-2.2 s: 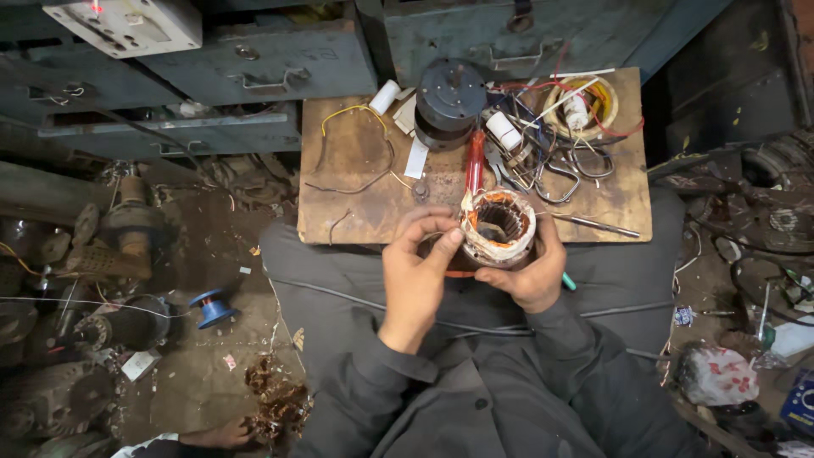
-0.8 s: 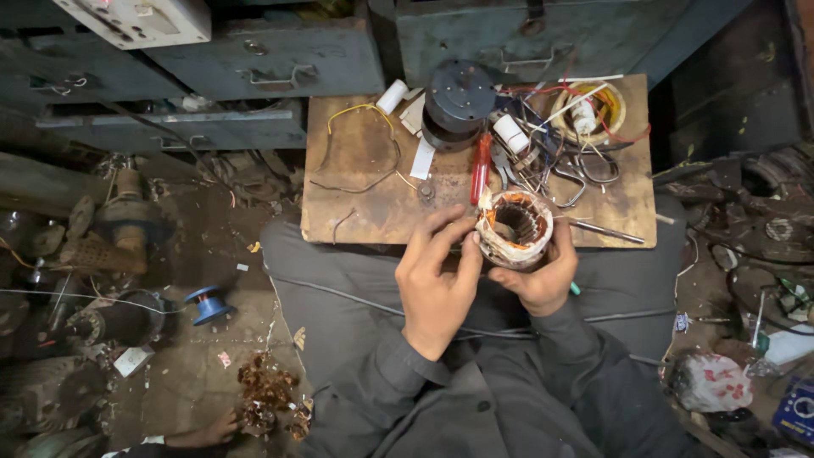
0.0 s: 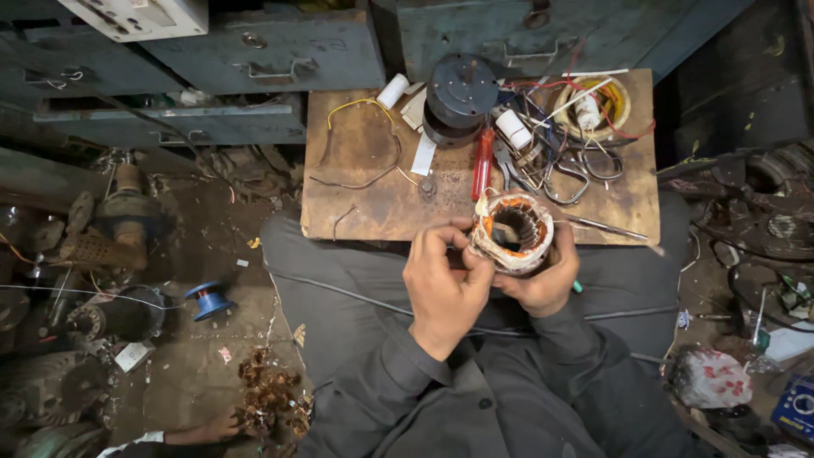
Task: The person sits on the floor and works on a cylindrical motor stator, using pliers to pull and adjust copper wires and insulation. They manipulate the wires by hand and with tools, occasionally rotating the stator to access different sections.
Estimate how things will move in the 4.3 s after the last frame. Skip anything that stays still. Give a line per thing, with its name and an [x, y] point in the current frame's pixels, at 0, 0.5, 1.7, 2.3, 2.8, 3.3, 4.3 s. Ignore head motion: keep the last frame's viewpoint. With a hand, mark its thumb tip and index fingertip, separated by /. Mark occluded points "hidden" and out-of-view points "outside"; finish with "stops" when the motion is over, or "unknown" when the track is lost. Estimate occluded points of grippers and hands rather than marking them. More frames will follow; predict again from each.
copper-wound motor stator: [513, 233] [518, 230] [531, 242] [559, 264] stops
left hand: [475, 252]/[458, 239] [477, 234]/[472, 223] [480, 254]/[473, 239] [517, 285]/[504, 272] [529, 287]/[518, 279] [541, 300]/[530, 292] [547, 312]/[537, 305]
right hand: [494, 283]/[535, 198] [497, 279]/[542, 198] [490, 287]/[578, 221] [516, 312]/[606, 235] [523, 313]/[603, 229] [530, 306]/[605, 232] [531, 317]/[597, 229]

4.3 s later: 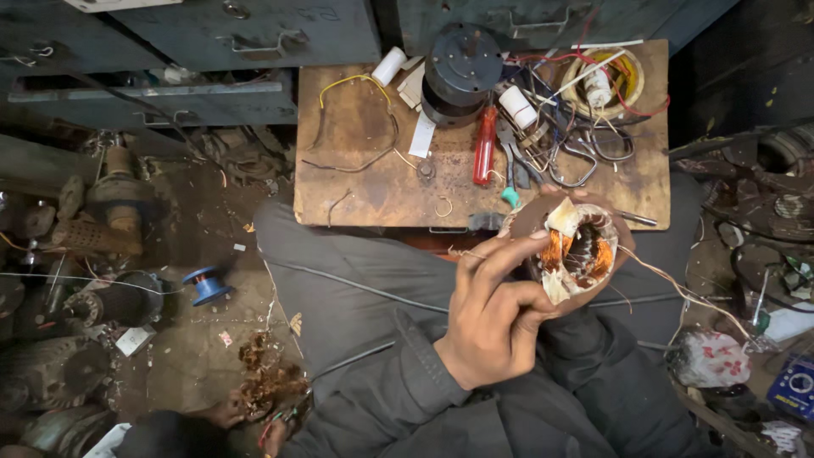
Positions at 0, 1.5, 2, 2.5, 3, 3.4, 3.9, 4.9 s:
copper-wound motor stator: [571, 249] [585, 332] [543, 324] [545, 328] [548, 332] [553, 336] [554, 335] [540, 332]
left hand: [552, 305]/[541, 297] [600, 435]/[535, 277] [577, 416]/[486, 271] [567, 422]/[491, 269] [557, 427]/[509, 258] [539, 421]/[515, 262] [537, 420]/[526, 258] [489, 373]/[540, 258]
right hand: [534, 308]/[607, 216] [553, 308]/[571, 234] [591, 348]/[654, 272] [624, 391]/[639, 377] [660, 397]/[648, 392] [691, 389]/[673, 390] [720, 374]/[690, 383] [780, 369]/[724, 377]

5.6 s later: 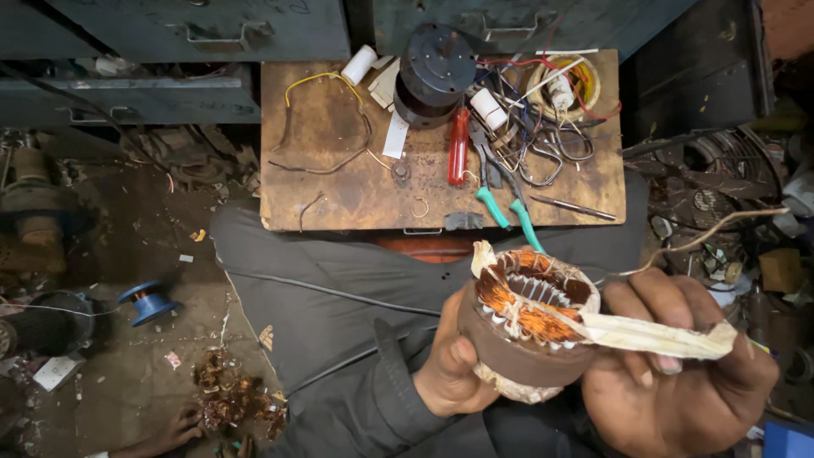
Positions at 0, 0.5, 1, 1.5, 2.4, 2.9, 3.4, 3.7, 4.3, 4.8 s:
copper-wound motor stator: [529, 323] [529, 326] [530, 326] [530, 333] [524, 316] [527, 318] [527, 319] [507, 299] [500, 292] [500, 284]
left hand: [459, 348]/[533, 270] [449, 331]/[544, 269] [446, 338]/[547, 271] [471, 373]/[532, 260] [539, 402]/[475, 257] [545, 404]/[485, 267] [532, 401]/[485, 254] [501, 359]/[473, 233] [509, 355]/[465, 233] [513, 348]/[461, 231]
right hand: [738, 345]/[706, 363] [751, 346]/[716, 357] [753, 343]/[723, 361] [784, 350]/[743, 367] [605, 378]/[633, 349] [592, 360]/[624, 355] [671, 366]/[685, 351] [652, 346]/[676, 318] [567, 323]/[584, 312] [560, 305]/[581, 295]

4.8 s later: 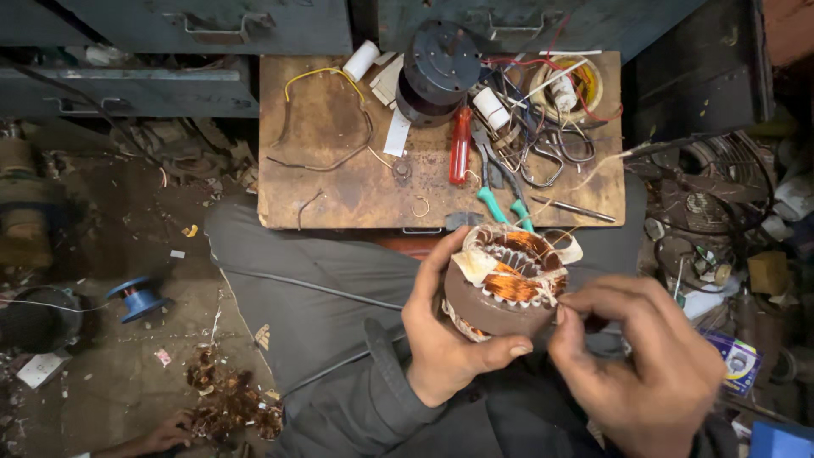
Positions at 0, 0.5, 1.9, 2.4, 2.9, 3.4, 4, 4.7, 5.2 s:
left hand: [518, 350]/[464, 230] [510, 328]/[459, 225] [502, 333]/[484, 235] [509, 339]/[485, 236] [511, 335]/[485, 236] [513, 339]/[482, 232] [521, 352]/[470, 235] [534, 353]/[462, 243] [538, 353]/[465, 251]
right hand: [565, 307]/[587, 297] [571, 330]/[582, 322] [582, 302]/[586, 295] [562, 302]/[587, 292] [561, 293]/[581, 283] [565, 286]/[584, 284] [572, 310]/[605, 289] [548, 323]/[563, 311] [515, 353]/[532, 355]

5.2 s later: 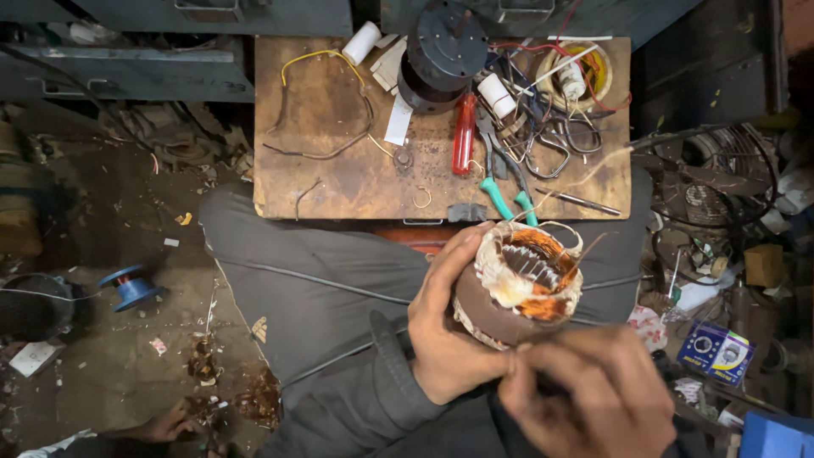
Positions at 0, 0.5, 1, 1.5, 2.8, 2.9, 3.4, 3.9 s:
copper-wound motor stator: [516, 286] [518, 293] [516, 299] [519, 304] [530, 324] [524, 316] [517, 315] [517, 327]
left hand: [542, 348]/[471, 243] [546, 367]/[469, 249] [528, 381]/[470, 246] [528, 391]/[468, 253] [542, 416]/[483, 270] [534, 412]/[475, 262] [524, 409]/[464, 253] [540, 407]/[456, 287]
right hand: [520, 348]/[538, 350] [488, 402]/[503, 412] [579, 358]/[614, 319] [569, 364]/[609, 336] [657, 427]/[666, 391] [671, 427]/[676, 396] [603, 419]/[605, 390] [510, 416]/[569, 395]

